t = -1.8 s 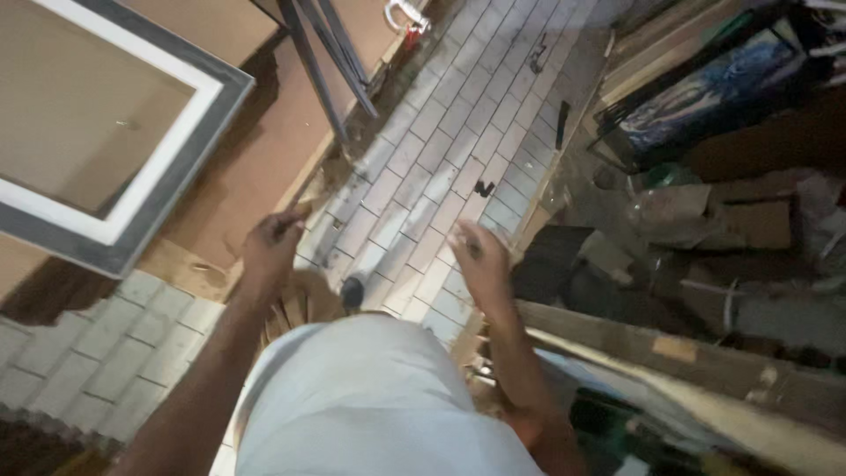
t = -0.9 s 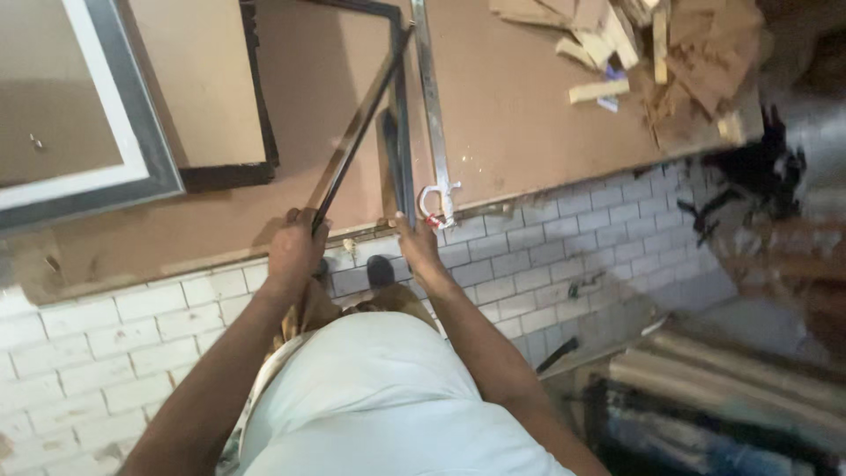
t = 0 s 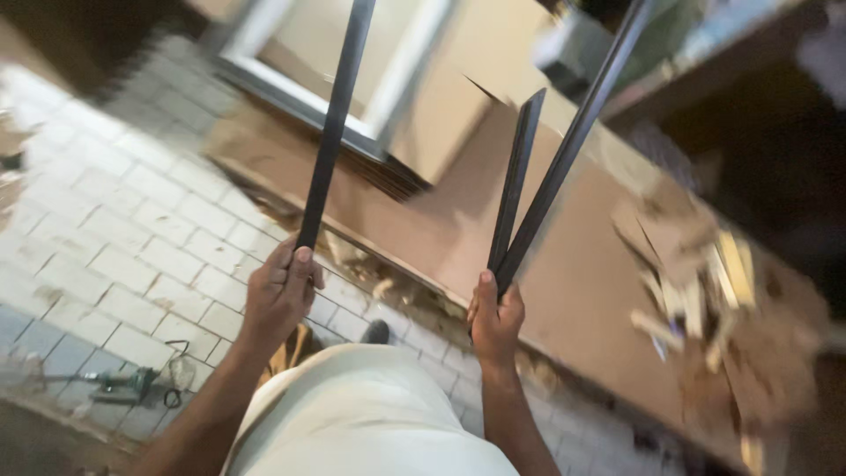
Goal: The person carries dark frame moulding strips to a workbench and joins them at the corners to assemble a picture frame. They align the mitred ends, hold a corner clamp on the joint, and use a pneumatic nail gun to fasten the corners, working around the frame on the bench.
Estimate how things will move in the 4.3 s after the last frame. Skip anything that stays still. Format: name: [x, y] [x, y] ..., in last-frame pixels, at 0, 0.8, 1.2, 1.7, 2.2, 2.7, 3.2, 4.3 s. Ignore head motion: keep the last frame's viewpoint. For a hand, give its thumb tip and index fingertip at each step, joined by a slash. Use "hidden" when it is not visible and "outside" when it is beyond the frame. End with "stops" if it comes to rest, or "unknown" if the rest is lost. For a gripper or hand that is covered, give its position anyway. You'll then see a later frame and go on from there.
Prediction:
long dark moulding strip: [333, 126] outside outside outside hidden hidden hidden hidden
long dark moulding strip: [575, 139] outside outside outside outside hidden hidden outside
short dark moulding strip: [516, 185] outside outside outside outside hidden hidden outside
left hand: [305, 252]/[316, 236] outside outside outside outside unknown
right hand: [488, 278]/[482, 287] outside outside outside outside unknown

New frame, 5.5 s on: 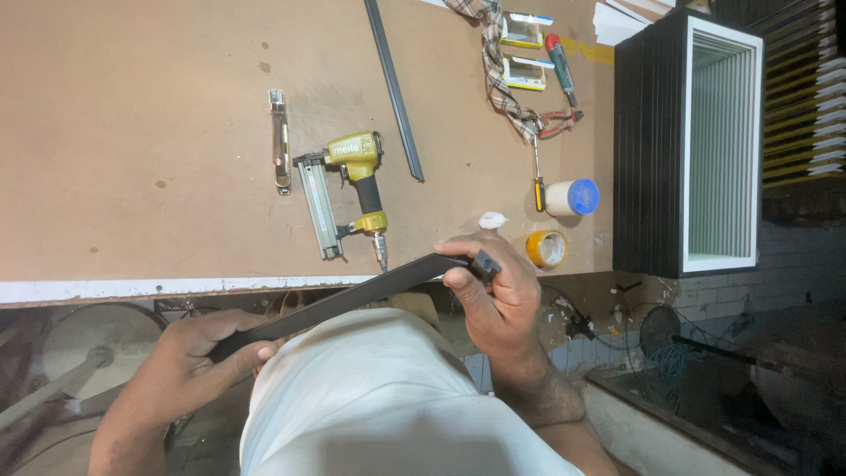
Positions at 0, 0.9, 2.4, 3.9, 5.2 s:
long dark moulding strip: [330, 307] [344, 158] [1, 298] [390, 291] [391, 298]
short dark moulding strip: [484, 266] [504, 222] [483, 222] [431, 289] [423, 288]
left hand: [271, 348]/[264, 328] [306, 272]/[309, 263] outside [373, 300]/[396, 266] [387, 312]/[415, 289]
right hand: [448, 277]/[449, 251] [648, 176]/[620, 179] [597, 258]/[602, 246] [425, 303]/[439, 260] [425, 306]/[412, 266]

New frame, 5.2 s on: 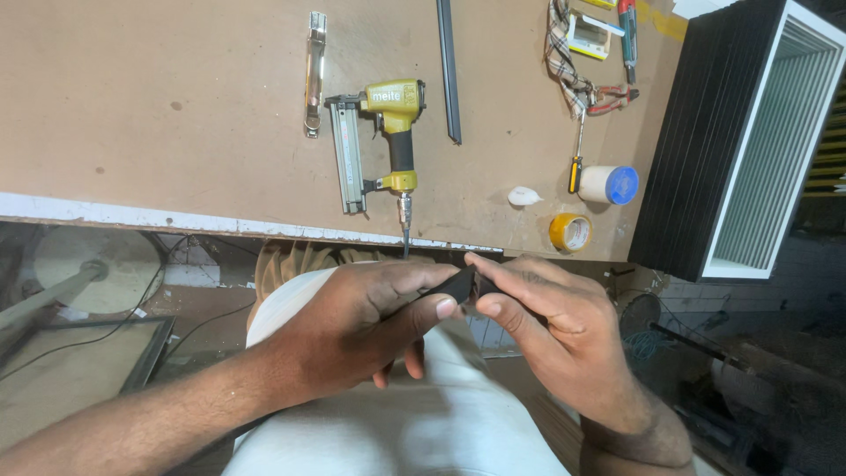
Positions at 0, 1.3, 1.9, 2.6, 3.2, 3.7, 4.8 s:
long dark moulding strip: [447, 290] [310, 318] [296, 309] [279, 299] [186, 391] [162, 386] hidden
short dark moulding strip: [484, 284] [507, 351] [583, 326] [486, 343] [484, 360] [464, 339] [411, 273]
left hand: [446, 308]/[470, 281] [478, 391]/[466, 331] [472, 390]/[459, 315] [440, 358]/[446, 316] [443, 336]/[441, 297] [426, 285]/[424, 262] outside/[430, 328]
right hand: [484, 305]/[474, 258] [479, 359]/[486, 318] [458, 373]/[467, 330] [468, 341]/[477, 311] [463, 309]/[458, 277] [440, 258]/[435, 234] [394, 434]/[398, 444]

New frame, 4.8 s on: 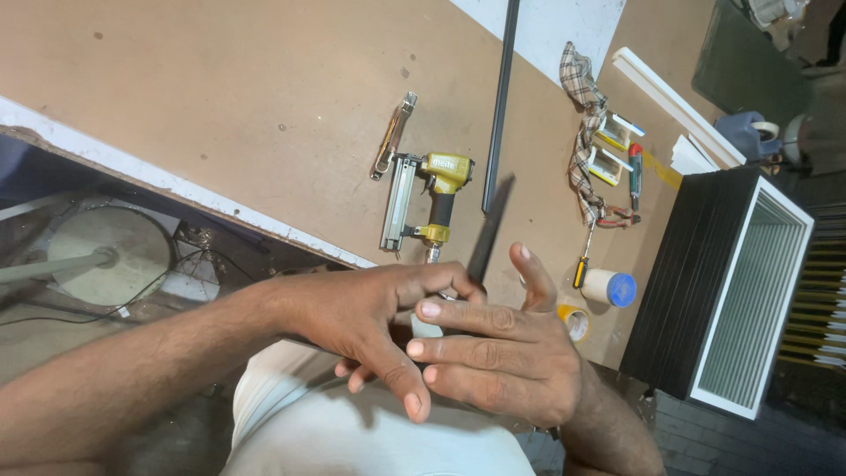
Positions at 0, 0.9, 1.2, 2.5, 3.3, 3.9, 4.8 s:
long dark moulding strip: hidden [369, 310] [415, 276] [361, 278] [378, 281] [383, 281] [373, 293]
short dark moulding strip: [489, 231] [300, 210] [367, 174] [448, 170] stops
yellow pneumatic nail gun: [434, 194] [397, 127] [339, 94] stops
metal hand stapler: [393, 135] [392, 86] [387, 1] hidden hidden hidden hidden
left hand: [413, 410]/[469, 313] [392, 315]/[352, 261] [445, 285]/[416, 233] [476, 256]/[470, 239] [477, 241]/[482, 219] stops
right hand: [434, 374]/[440, 377] [417, 136]/[453, 100] [427, 122]/[417, 104] [477, 244]/[478, 233] [478, 232]/[485, 219] [476, 231]/[478, 218] [472, 232]/[475, 222]

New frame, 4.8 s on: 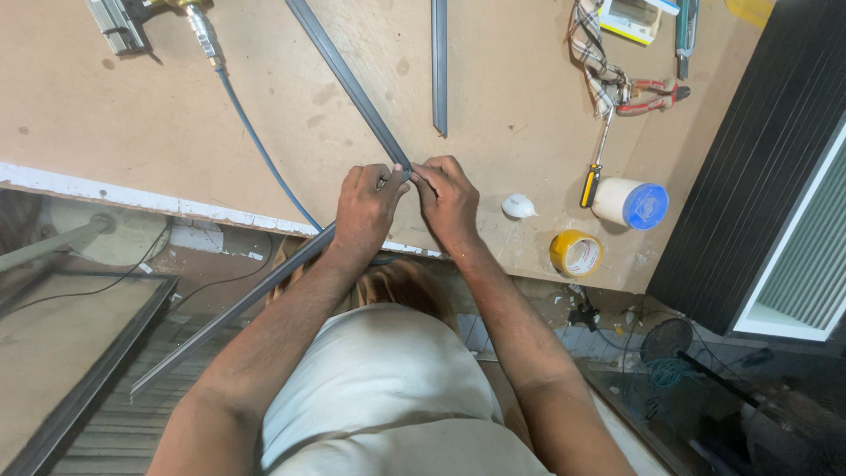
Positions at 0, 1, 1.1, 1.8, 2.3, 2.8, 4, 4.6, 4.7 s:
long dark moulding strip: [271, 282] [388, 184] [391, 182] [206, 287] [205, 211] [191, 177] [178, 139] [135, 132] [144, 133]
short dark moulding strip: [349, 82] [347, 76] [349, 74] [353, 69] [368, 75] [362, 50] [373, 31] [359, 57] [361, 55]
left hand: [413, 181]/[411, 157] [411, 184]/[413, 140] [411, 183]/[413, 140] [411, 183]/[416, 142] [377, 194]/[382, 169] [177, 222]/[185, 213] [227, 162]/[218, 125] [267, 178]/[278, 126] [330, 193]/[359, 132]
right hand: [410, 170]/[410, 155] [414, 166]/[415, 157] [415, 166]/[417, 158] [417, 170]/[410, 151] [394, 157]/[394, 145] [381, 163]/[383, 147] [383, 152]/[385, 142] [358, 174]/[360, 163] [360, 173]/[362, 160]

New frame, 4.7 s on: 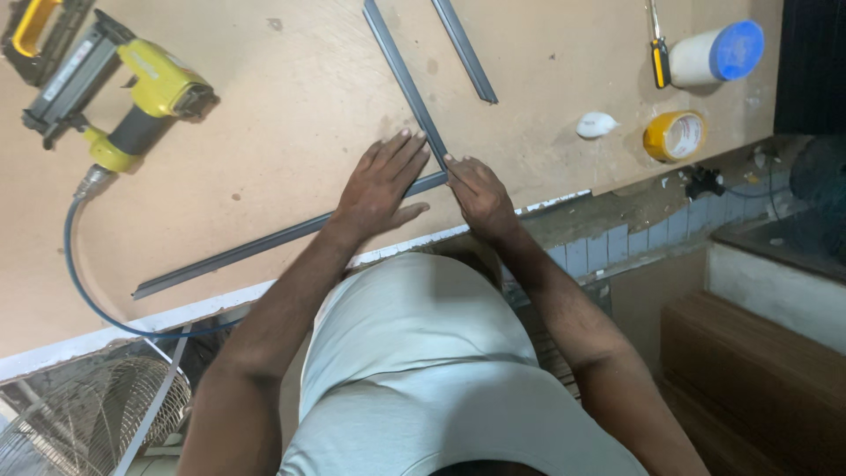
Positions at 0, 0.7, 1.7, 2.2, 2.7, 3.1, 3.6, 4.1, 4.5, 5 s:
long dark moulding strip: [291, 234] [302, 224] [325, 240] [328, 242] [334, 244] [333, 244] [329, 246] [315, 250] [310, 255] [323, 244]
left hand: [431, 206]/[430, 144] [447, 184]/[449, 137] [448, 189]/[438, 158] [443, 188]/[436, 178] [446, 188]/[440, 178] [443, 187]/[440, 178] [446, 186]/[441, 175] [448, 182]/[446, 150] stops
right hand: [447, 177]/[444, 166] [459, 174]/[461, 162] [459, 180]/[460, 161] [454, 182]/[459, 161] [455, 182]/[460, 161] [461, 178]/[458, 162] [459, 173]/[456, 166] [455, 173]/[461, 167] [459, 171]/[461, 164] [462, 175]/[456, 161]

